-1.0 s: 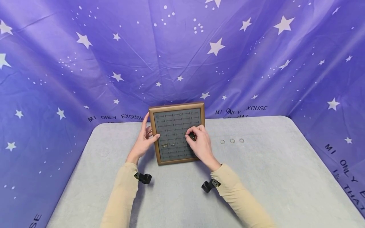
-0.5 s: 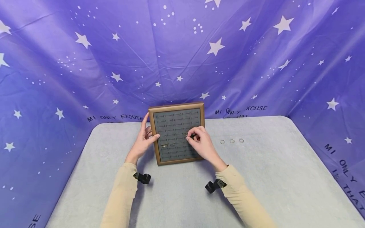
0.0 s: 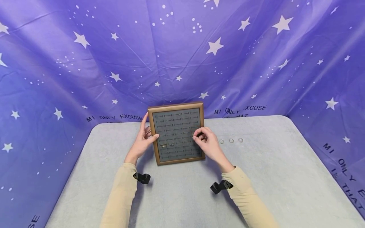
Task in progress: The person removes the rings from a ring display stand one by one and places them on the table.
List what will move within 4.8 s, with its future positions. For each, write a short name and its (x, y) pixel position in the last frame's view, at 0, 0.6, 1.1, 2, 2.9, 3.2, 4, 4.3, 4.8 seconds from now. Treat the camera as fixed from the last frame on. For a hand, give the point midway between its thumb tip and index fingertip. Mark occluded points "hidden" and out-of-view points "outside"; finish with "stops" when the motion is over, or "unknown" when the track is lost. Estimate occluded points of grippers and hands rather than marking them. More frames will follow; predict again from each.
thin silver ring: (193, 137) (200, 139) (208, 141) (230, 142) (247, 142) (247, 142) (249, 141) (249, 140) hidden
right hand: (197, 138) (203, 139) (211, 144) (233, 144) (251, 142) (252, 142) (254, 141) (254, 140) (246, 138)

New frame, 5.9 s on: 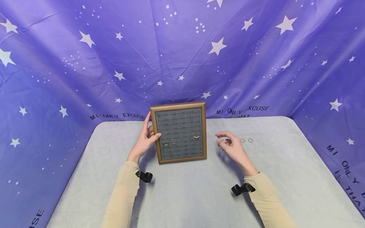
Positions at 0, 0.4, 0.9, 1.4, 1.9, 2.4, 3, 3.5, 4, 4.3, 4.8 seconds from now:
silver band ring: (196, 136) (196, 136) (196, 136) (196, 137) (196, 139) (199, 141) (207, 144) (214, 146) (220, 147) (224, 147) (225, 147)
right hand: (220, 139) (212, 137) (203, 138) (200, 140) (199, 140) (202, 144) (210, 145) (216, 147) (224, 148) (227, 148) (229, 148)

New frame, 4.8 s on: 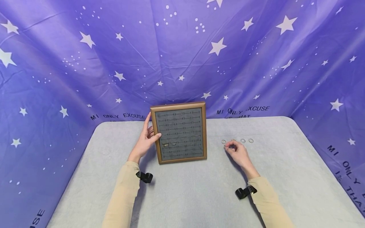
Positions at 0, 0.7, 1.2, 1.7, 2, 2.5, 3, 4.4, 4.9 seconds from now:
right hand: (229, 148) (229, 149) (229, 148) (222, 146) (211, 147) (192, 151) (175, 150) (167, 148) (169, 149)

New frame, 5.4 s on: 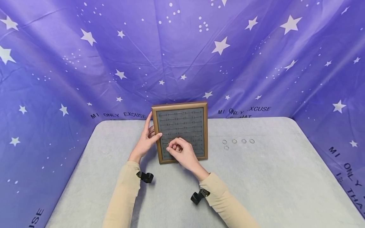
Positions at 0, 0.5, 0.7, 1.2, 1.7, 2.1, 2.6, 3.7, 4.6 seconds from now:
gold ring: (168, 148) (177, 149) (182, 149) (194, 151) (210, 149) (222, 148) (231, 147) (236, 148) hidden
right hand: (171, 149) (180, 151) (184, 152) (196, 154) (213, 152) (224, 150) (234, 148) (240, 150) (231, 147)

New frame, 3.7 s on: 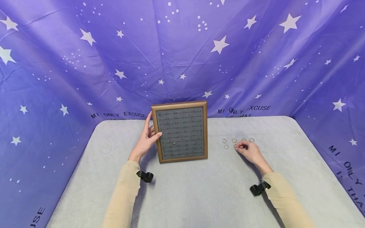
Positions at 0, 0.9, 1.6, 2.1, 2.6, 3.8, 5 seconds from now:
small silver ring: (174, 143) (174, 143) (174, 143) (174, 143) (174, 143) (176, 148) (193, 149)
right hand: (240, 149) (231, 146) (200, 149) (189, 146) (178, 144) (178, 149) (195, 151)

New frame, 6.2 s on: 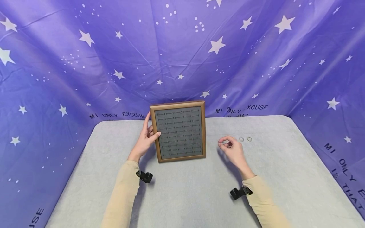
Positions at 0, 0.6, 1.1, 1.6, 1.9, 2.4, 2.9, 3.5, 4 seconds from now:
small silver ring: (219, 143) (230, 144) (238, 145) (242, 145) stops
left hand: (157, 123) (157, 123) (157, 123) (157, 122) (157, 123) (157, 123) (157, 123) (154, 127) (146, 133)
right hand: (222, 144) (234, 145) (242, 145) (246, 145) (248, 146) (248, 145) (249, 148) (254, 143) (264, 138)

